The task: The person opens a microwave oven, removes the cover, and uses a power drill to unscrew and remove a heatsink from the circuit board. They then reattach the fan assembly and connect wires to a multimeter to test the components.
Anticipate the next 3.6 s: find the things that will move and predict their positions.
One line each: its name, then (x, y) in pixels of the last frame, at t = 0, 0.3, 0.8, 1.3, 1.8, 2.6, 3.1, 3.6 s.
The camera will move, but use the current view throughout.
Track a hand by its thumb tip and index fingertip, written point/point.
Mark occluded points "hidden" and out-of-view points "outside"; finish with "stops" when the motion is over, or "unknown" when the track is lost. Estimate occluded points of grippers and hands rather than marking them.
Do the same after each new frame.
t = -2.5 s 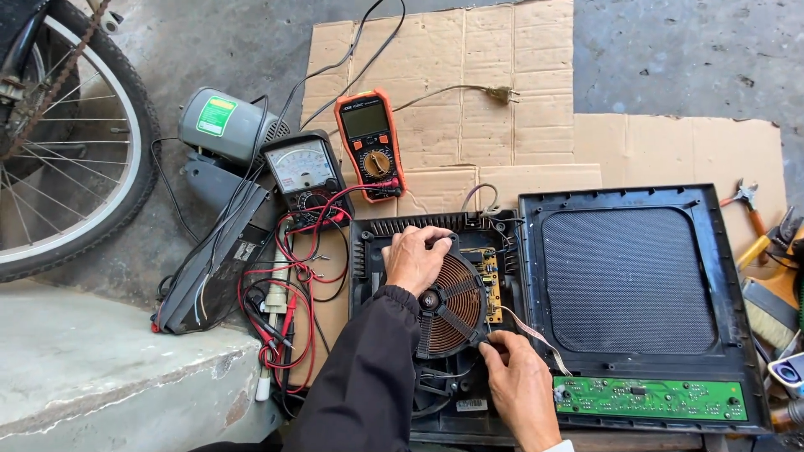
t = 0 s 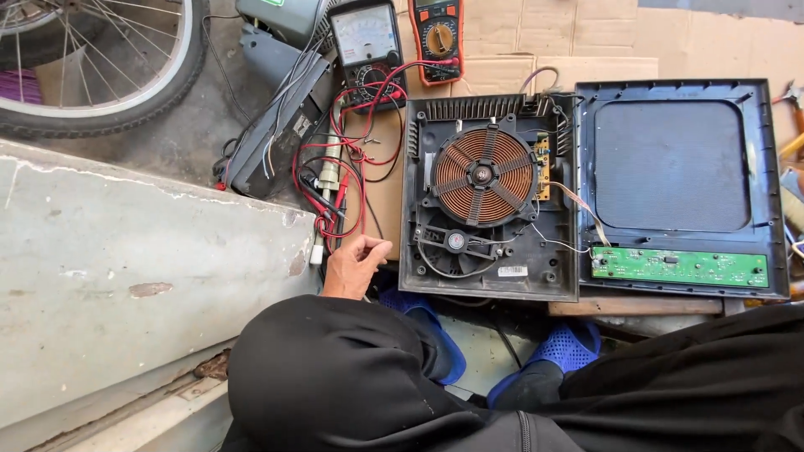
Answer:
left hand: (390, 246)/(387, 245) (398, 252)/(402, 250) (415, 257)/(413, 255) (413, 256)/(393, 247) (414, 247)/(399, 233) (426, 240)/(428, 215) (374, 192)/(374, 193) (358, 169)/(361, 152)

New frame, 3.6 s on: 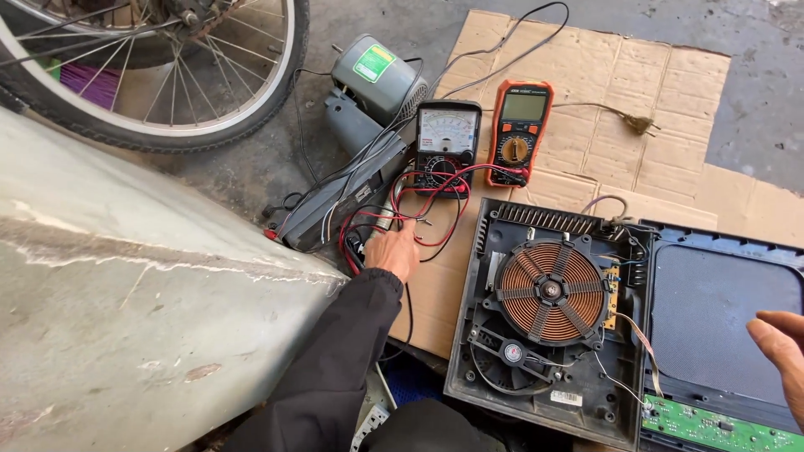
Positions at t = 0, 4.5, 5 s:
left hand: (404, 245)/(410, 229) (413, 227)/(418, 224) (418, 224)/(416, 221)

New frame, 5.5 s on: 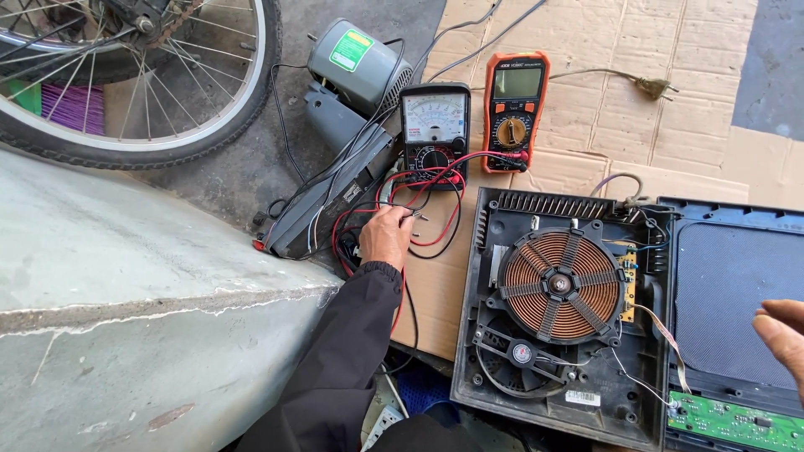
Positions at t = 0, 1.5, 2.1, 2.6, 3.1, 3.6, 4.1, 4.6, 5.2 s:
small silver screw: hidden (633, 372) (646, 346) (626, 237) (618, 217) (603, 216) stops
small silver screw: (413, 215) (317, 361) (540, 405) (536, 386) (535, 373) stops
left hand: (414, 219)/(410, 216) (298, 401)/(305, 368) (536, 416)/(533, 411) (532, 396)/(533, 396) (532, 383)/(534, 380) stops
right hand: (759, 323)/(764, 304) (669, 359)/(661, 345) (646, 357)/(640, 348) (625, 247)/(625, 235) (617, 231)/(619, 213) (605, 221)/(604, 211) (600, 222)/(600, 218) (596, 220)/(599, 218) (603, 221)/(597, 216)

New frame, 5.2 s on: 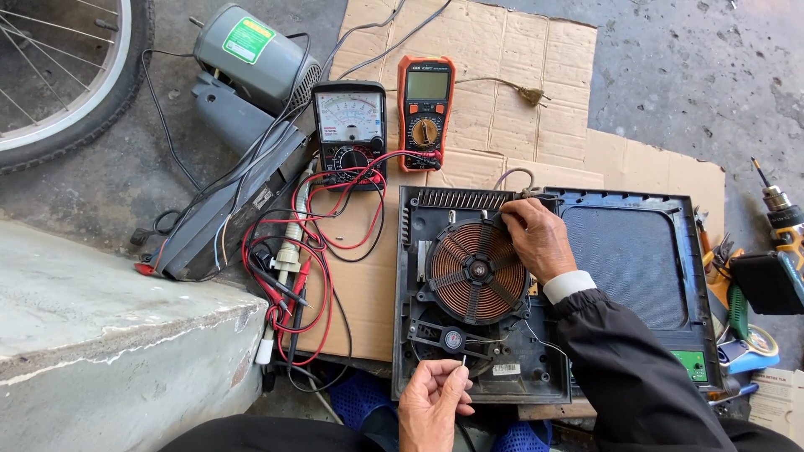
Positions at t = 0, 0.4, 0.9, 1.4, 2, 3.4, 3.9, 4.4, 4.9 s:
small silver screw: (464, 360) (458, 356) (465, 359) (504, 400) (522, 416) (534, 322) (531, 322) (524, 317) (536, 339)
left hand: (463, 370)/(461, 367) (457, 366)/(459, 366) (462, 367)/(464, 366) (499, 411)/(502, 409) (505, 407)/(505, 400) (522, 372)/(523, 337) (522, 373)/(522, 338) (525, 393)/(520, 352) (539, 388)/(534, 359)
right hand: (505, 216)/(500, 212) (503, 215)/(505, 215) (514, 240)/(512, 241) (502, 386)/(491, 388) (527, 421)/(517, 412) (538, 323)/(535, 318) (532, 322)/(533, 315) (525, 315)/(534, 317) (566, 365)/(572, 356)

